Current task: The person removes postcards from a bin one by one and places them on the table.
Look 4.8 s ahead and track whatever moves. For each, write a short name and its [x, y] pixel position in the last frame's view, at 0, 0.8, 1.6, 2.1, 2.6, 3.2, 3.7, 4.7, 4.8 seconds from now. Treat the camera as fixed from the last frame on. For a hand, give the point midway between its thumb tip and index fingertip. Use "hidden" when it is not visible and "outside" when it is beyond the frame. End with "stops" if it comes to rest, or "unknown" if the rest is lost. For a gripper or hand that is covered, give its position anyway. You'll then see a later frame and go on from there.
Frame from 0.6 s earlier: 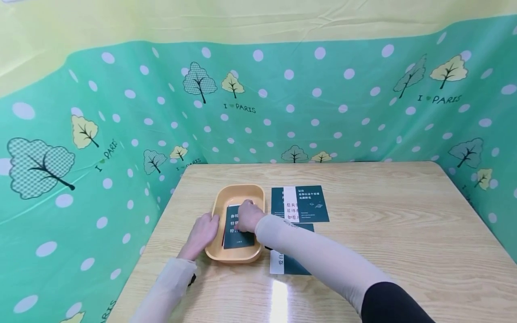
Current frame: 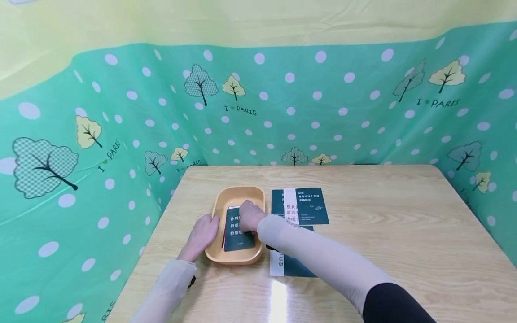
dark green postcard with three lines of white text: [239, 229] [237, 223] [239, 220] [243, 220] [248, 220] [254, 220] [267, 224] [290, 233] [292, 236]
right hand: [241, 220] [244, 219] [244, 219] [248, 219] [254, 217] [263, 220] [277, 223] [301, 233] [304, 236]

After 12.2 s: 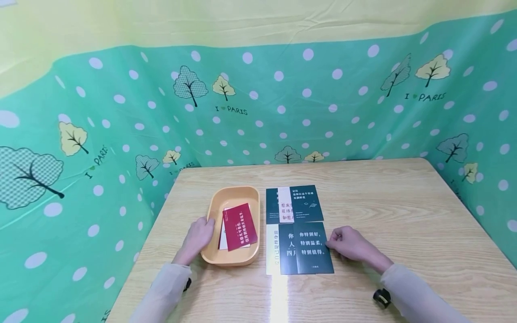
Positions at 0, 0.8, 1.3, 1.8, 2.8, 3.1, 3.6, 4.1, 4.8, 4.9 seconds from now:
right hand: [328, 247] [311, 223] [275, 213] [245, 207] [226, 213] [231, 220] [234, 219] [236, 216] stops

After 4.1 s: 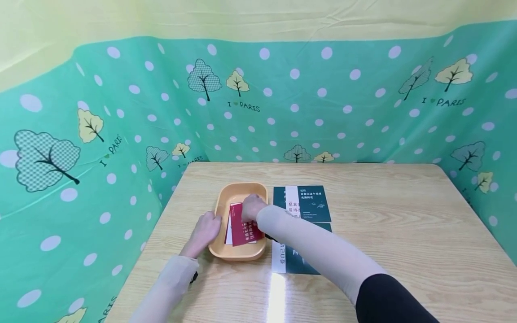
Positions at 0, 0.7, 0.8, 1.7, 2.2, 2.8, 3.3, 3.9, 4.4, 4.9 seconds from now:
red postcard with white text: [246, 224] [242, 222] [242, 222] [244, 219] [245, 218] [249, 218] [252, 217] [258, 216] [265, 217] [270, 219]
right hand: [243, 212] [245, 211] [246, 211] [252, 213] [251, 210] [255, 212] [259, 211] [267, 211] [274, 210] [279, 213]

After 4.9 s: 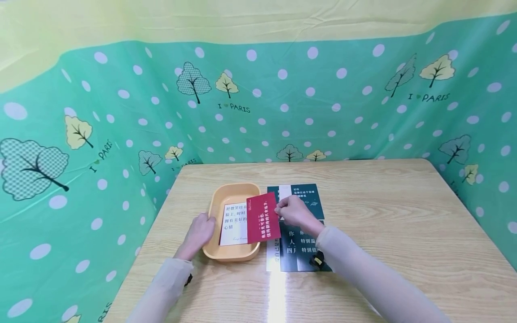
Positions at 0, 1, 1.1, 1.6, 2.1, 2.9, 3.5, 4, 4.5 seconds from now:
red postcard with white text: [263, 218] [284, 226] [287, 227] [300, 232] [311, 241] [321, 244] [323, 245] stops
right hand: [272, 212] [296, 220] [298, 221] [312, 226] [323, 235] [332, 238] [335, 240] stops

